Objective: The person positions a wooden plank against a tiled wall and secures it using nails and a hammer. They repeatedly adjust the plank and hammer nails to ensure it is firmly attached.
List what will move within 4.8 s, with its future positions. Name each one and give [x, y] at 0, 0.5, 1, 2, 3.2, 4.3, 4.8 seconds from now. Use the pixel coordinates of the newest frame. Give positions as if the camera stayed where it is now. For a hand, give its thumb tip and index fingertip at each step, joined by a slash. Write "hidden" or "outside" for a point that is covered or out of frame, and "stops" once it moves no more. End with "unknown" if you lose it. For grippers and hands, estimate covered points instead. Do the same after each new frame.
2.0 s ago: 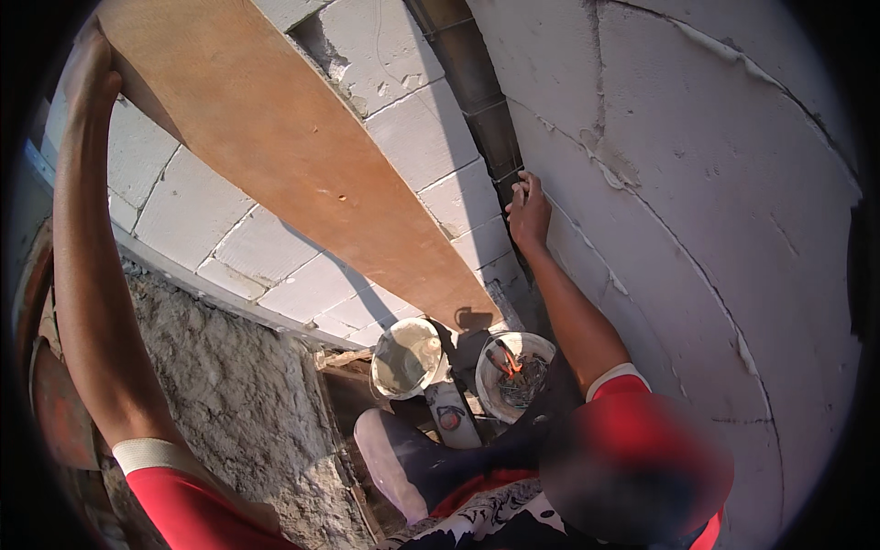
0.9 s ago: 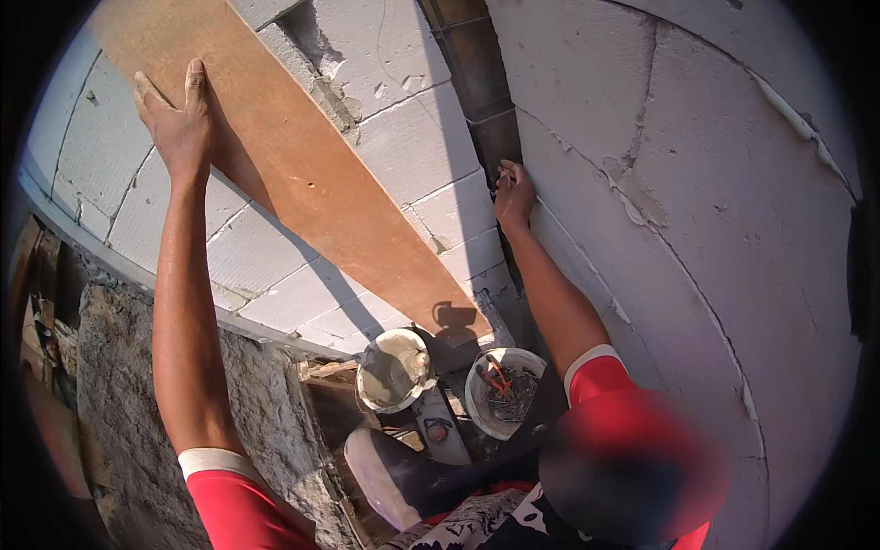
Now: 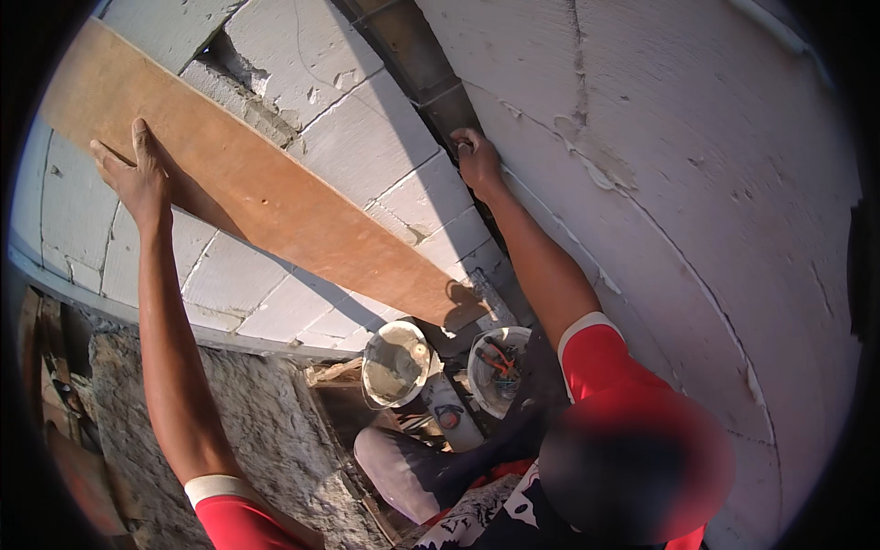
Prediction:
long wooden plank: [227, 170] [224, 165] [227, 162] [213, 152] [216, 159] hidden [223, 172]
right hand: [462, 147]/[453, 137] [449, 149]/[447, 138] [435, 147]/[451, 136] [468, 159]/[467, 148] [448, 128]/[446, 127] [436, 99]/[441, 100] [436, 105]/[451, 93]

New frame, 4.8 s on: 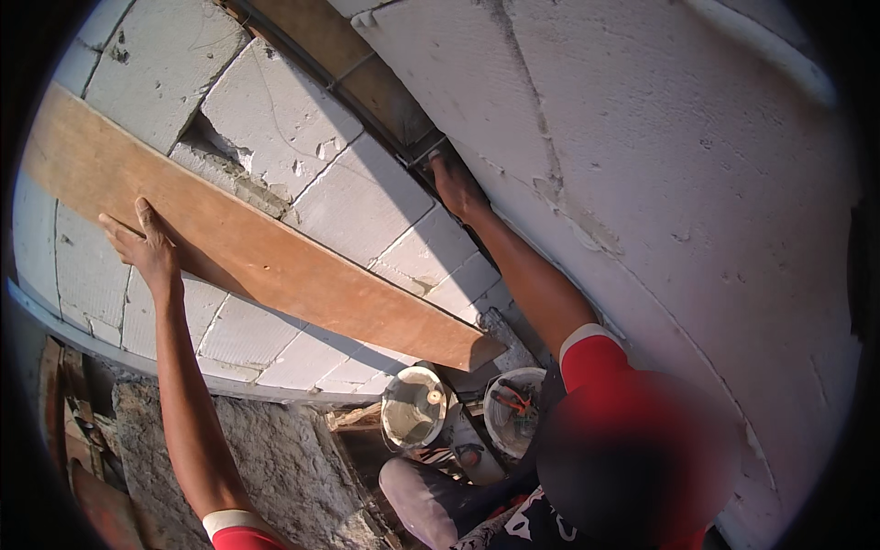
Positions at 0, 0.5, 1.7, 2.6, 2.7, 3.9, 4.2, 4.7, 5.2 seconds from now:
thin metal tie wire: hidden hidden hidden hidden hidden hidden hidden [468, 217] [494, 264]
right hand: [428, 155]/[444, 139] [442, 154]/[441, 154] [457, 198]/[442, 186] [442, 177]/[429, 175] [440, 174]/[427, 174] [432, 152]/[432, 153] [448, 182]/[438, 181] [471, 217]/[469, 205] [501, 271]/[496, 271]

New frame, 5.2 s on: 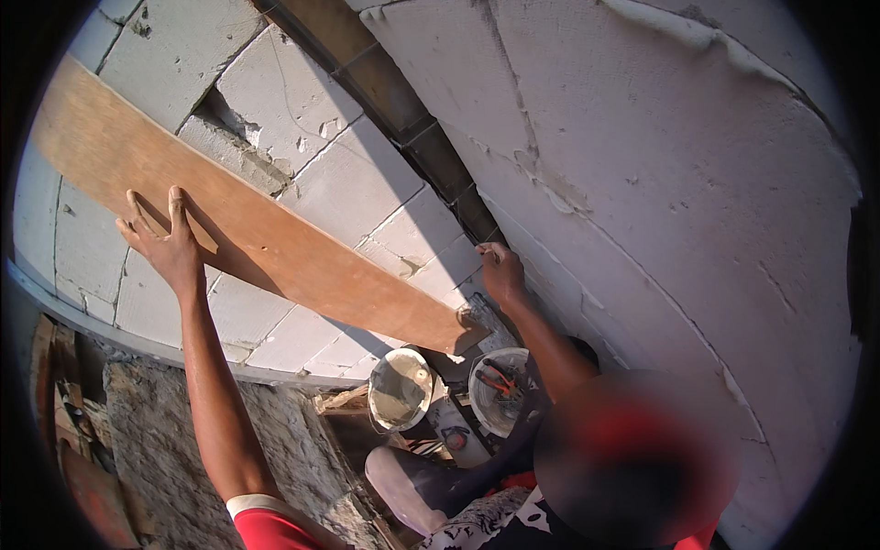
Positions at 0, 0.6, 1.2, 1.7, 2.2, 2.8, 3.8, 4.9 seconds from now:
long wooden plank: [227, 220] [231, 239] [234, 219] [227, 212] [233, 216] [235, 214] [227, 223] [228, 220]
thin metal tie wire: [480, 245] [469, 286] [440, 233] [430, 221] [434, 180] [439, 178] hidden hidden
left hand: [178, 188]/[132, 191] [182, 208]/[134, 222] [242, 211]/[197, 193] [283, 237]/[214, 255] [305, 247]/[246, 242] [305, 246]/[247, 243] [300, 260]/[239, 256] [304, 256]/[240, 252]
right hand: [487, 251]/[481, 252] [475, 293]/[473, 291] [447, 260]/[436, 246] [443, 254]/[431, 230] [437, 180]/[446, 167] [437, 181]/[449, 177] [424, 177]/[421, 172] [440, 199]/[442, 167]

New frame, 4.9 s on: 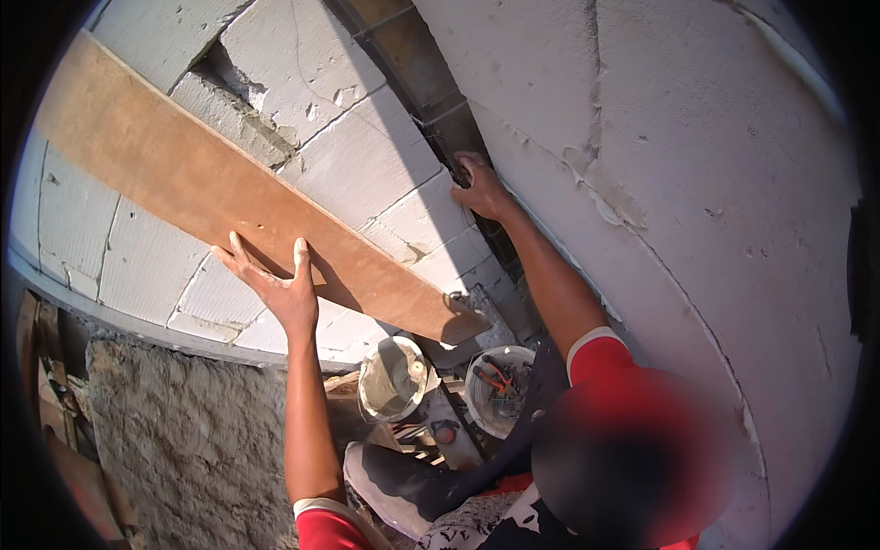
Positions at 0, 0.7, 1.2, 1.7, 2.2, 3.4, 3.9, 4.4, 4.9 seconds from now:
long wooden plank: [220, 197] [227, 194] [194, 232] [178, 283] [181, 294] stops
thin metal tie wire: hidden hidden hidden [473, 207] [395, 231] [237, 387] [258, 391] [270, 452] [281, 294]
left hand: [303, 240]/[232, 233] [285, 232]/[218, 243] [234, 287]/[237, 283] [231, 323]/[223, 327] [368, 263]/[378, 238] [128, 393]/[140, 392] [153, 442]/[157, 435] [129, 424]/[129, 418] [288, 300]/[304, 282]
right hand: [452, 186]/[456, 153] [461, 185]/[489, 181] [471, 196]/[481, 199] [478, 209]/[477, 208] [456, 256]/[458, 249] [406, 403]/[417, 392] [377, 336]/[379, 350] [416, 449]/[438, 448] [357, 372]/[359, 316]

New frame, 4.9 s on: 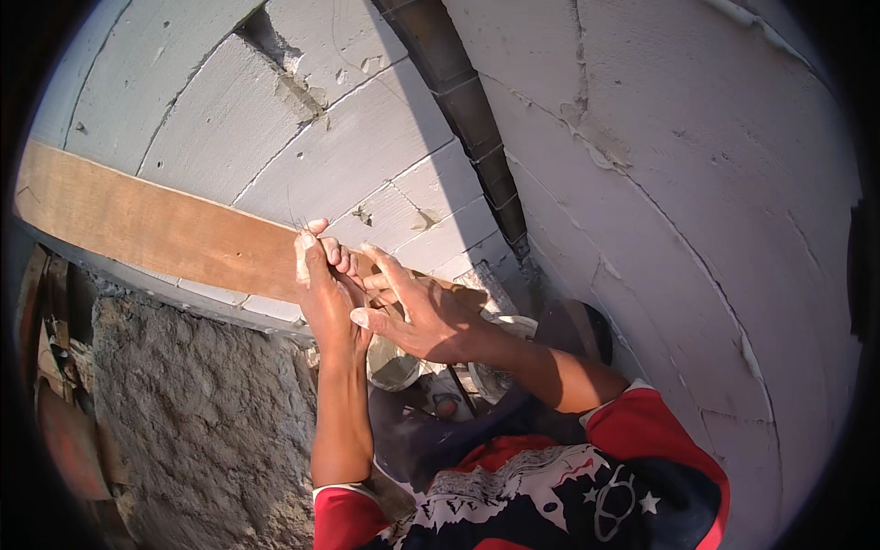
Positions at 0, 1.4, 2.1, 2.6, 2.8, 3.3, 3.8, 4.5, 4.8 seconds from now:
thin metal tie wire: [303, 231] [470, 155] [460, 176] [440, 223] [440, 221] [447, 181] [446, 133] [449, 134] [454, 131]
left hand: [309, 236]/[324, 223] [475, 166]/[481, 161] [460, 236]/[463, 229] [420, 334]/[425, 327] [428, 329]/[433, 322] [450, 238]/[451, 230] [439, 161]/[440, 136] [444, 155]/[439, 158] [446, 149]/[440, 153]
right hand: [370, 307]/[374, 259] [479, 147]/[470, 140] [466, 114]/[461, 106] [466, 110]/[458, 102] [457, 103]/[447, 97] [447, 113]/[438, 112] [443, 98]/[448, 104] [451, 114]/[453, 113] [465, 119]/[456, 110]

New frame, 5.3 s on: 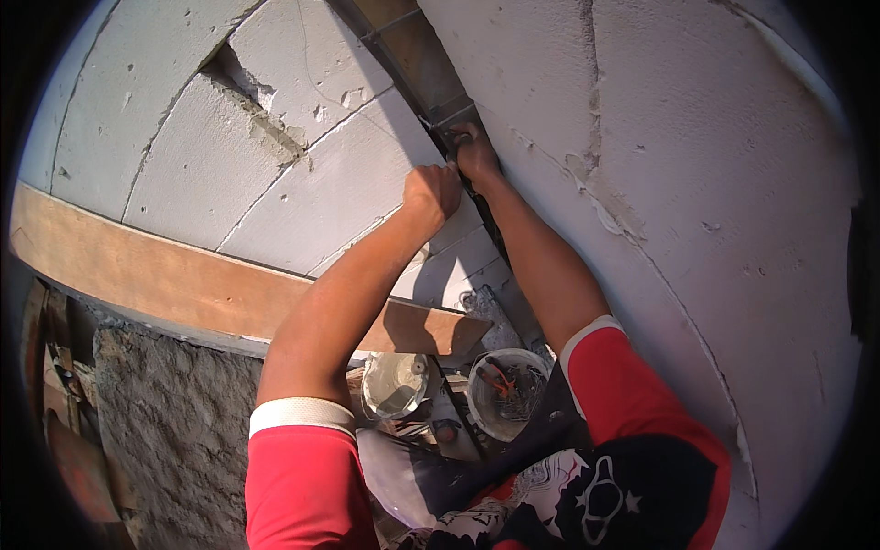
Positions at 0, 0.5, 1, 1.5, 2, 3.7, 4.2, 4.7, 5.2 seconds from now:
left hand: [448, 183]/[441, 188] [443, 175]/[438, 176] [446, 168]/[443, 168] [443, 173]/[450, 160] [457, 170]/[456, 162] [456, 174]/[464, 168] [454, 162]/[461, 159] [462, 169]/[472, 170] [466, 174]/[473, 178]

